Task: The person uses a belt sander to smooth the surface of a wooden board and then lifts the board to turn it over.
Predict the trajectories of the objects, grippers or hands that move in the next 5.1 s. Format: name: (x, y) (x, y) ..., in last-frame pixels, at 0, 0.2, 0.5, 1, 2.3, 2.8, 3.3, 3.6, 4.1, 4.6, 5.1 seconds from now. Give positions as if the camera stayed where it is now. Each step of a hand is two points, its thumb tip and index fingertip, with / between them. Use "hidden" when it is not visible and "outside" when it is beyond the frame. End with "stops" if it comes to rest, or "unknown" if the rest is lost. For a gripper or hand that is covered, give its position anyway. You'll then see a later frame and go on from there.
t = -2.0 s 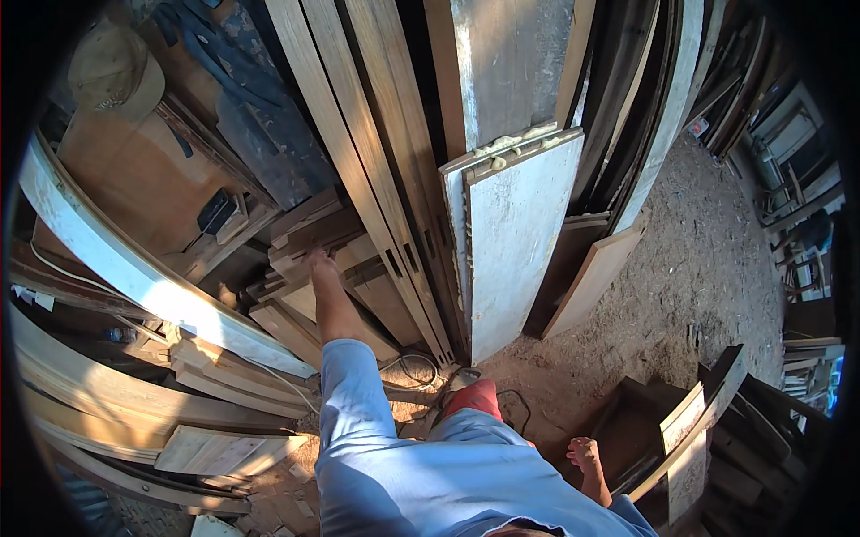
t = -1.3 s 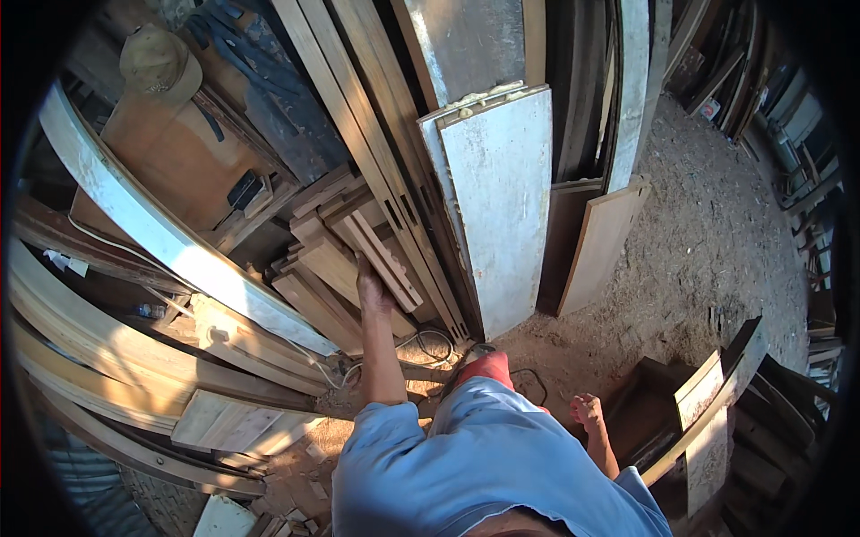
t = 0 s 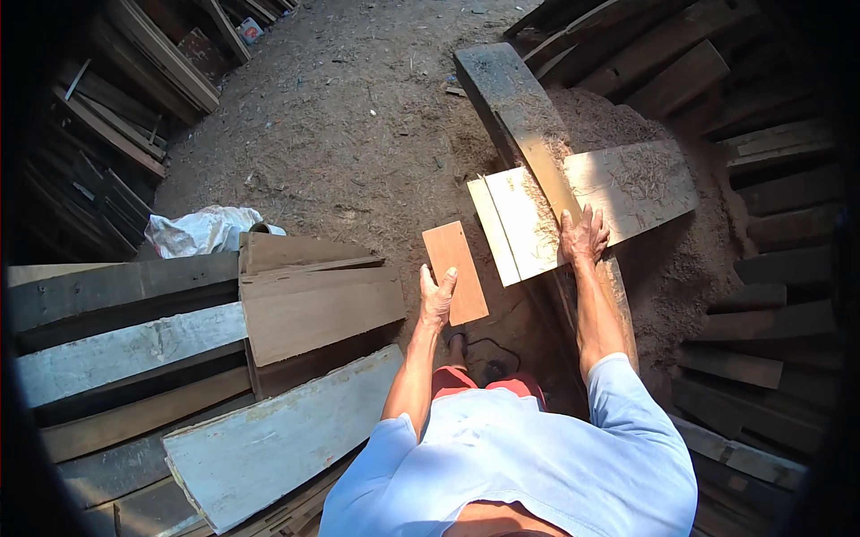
small reddish-brown wood block: (454, 271) (468, 262) (462, 257) (460, 247) (470, 241) (461, 250) (420, 350) (415, 371) (387, 428) (382, 492) (402, 421)
left hand: (454, 269)/(434, 260) (471, 254)/(441, 255) (463, 245)/(433, 249) (462, 231)/(428, 236) (475, 226)/(438, 229) (463, 233)/(446, 234) (413, 338)/(413, 332) (405, 365)/(403, 355) (373, 435)/(375, 426) (374, 497)/(373, 488) (397, 425)/(401, 412)
right hand: (564, 217)/(589, 206) (565, 219)/(586, 209) (562, 220)/(585, 208) (564, 225)/(585, 213) (570, 219)/(591, 209) (570, 218)/(591, 208) (565, 208)/(586, 199) (583, 259)/(601, 237) (588, 286)/(607, 256) (590, 278)/(606, 246) (541, 323)/(559, 296)

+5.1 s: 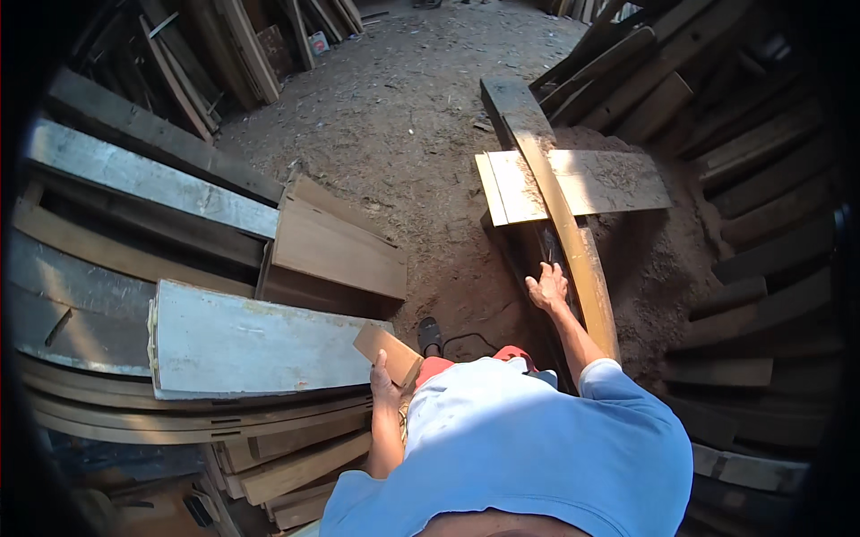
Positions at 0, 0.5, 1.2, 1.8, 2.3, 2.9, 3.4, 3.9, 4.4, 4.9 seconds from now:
small reddish-brown wood block: (387, 353) (528, 318) (459, 311) (440, 344) (371, 338) (268, 264) (276, 234) (268, 225) (272, 216) (272, 216)
long yellow and red wooden beam: (589, 289) (589, 289) (589, 289) (589, 289) (589, 289) (589, 289) (589, 289) (589, 289) (589, 289) (589, 325)
left hand: (382, 353)/(388, 347) (520, 319)/(512, 312) (461, 338)/(459, 337) (437, 357)/(439, 356) (376, 356)/(376, 350) (275, 274)/(277, 270) (285, 261)/(275, 260) (276, 244)/(254, 245) (373, 241)/(355, 224) (504, 242)/(500, 209)
right hand: (528, 281)/(546, 263) (519, 336)/(508, 336) (470, 325)/(467, 329) (486, 347)/(491, 351) (510, 333)/(516, 335) (510, 320)/(513, 325) (481, 298)/(483, 305) (494, 299)/(496, 305) (495, 310)/(500, 313) (584, 332)/(611, 325)

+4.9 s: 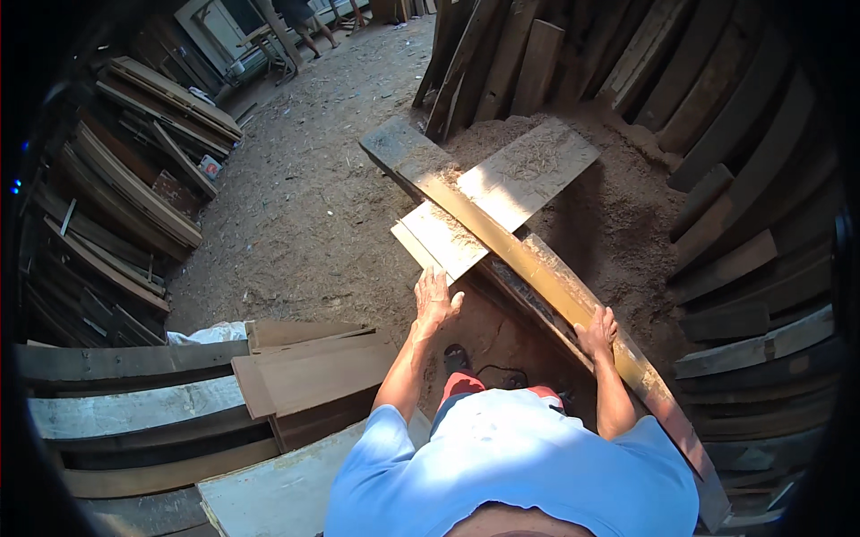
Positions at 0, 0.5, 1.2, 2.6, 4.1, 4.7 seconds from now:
wide pale wooden board: (494, 196) (497, 198) (501, 197) (533, 317) (539, 338) (538, 345)
long yellow and red wooden beam: (580, 311) (579, 331) (572, 348) (574, 349) (555, 358) (555, 358)
left hand: (459, 297)/(439, 268) (420, 224)/(410, 215) (426, 214)/(420, 215) (497, 315)/(498, 323) (489, 272)/(486, 277) (474, 283)/(471, 284)
right hand: (578, 328)/(599, 305) (571, 344)/(601, 321) (574, 361)/(597, 341) (604, 373)/(617, 352) (611, 445)/(609, 462) (622, 443)/(616, 454)

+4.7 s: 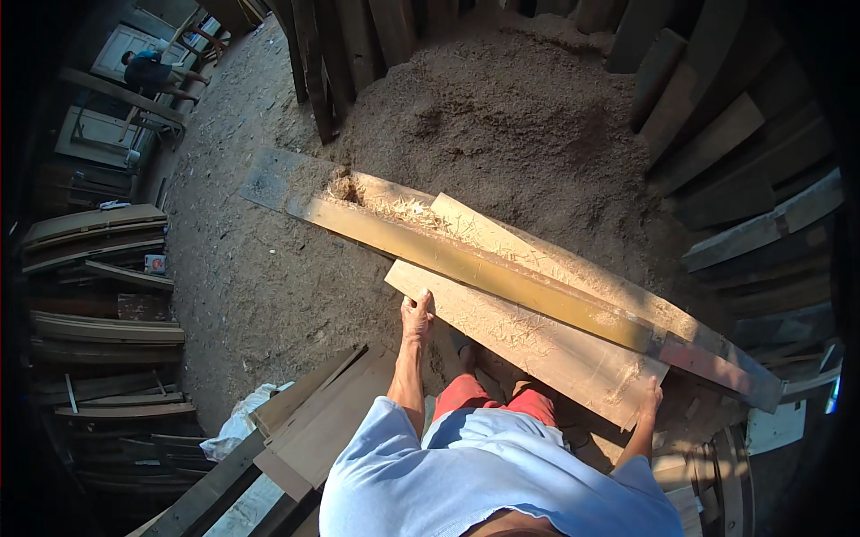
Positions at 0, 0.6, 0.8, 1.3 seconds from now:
left hand: (424, 289)/(422, 288) (380, 278)/(395, 271) (381, 258)/(388, 253) (397, 280)/(396, 277)
right hand: (650, 376)/(649, 384) (626, 369)/(635, 381) (623, 377)/(625, 383) (647, 365)/(641, 370)

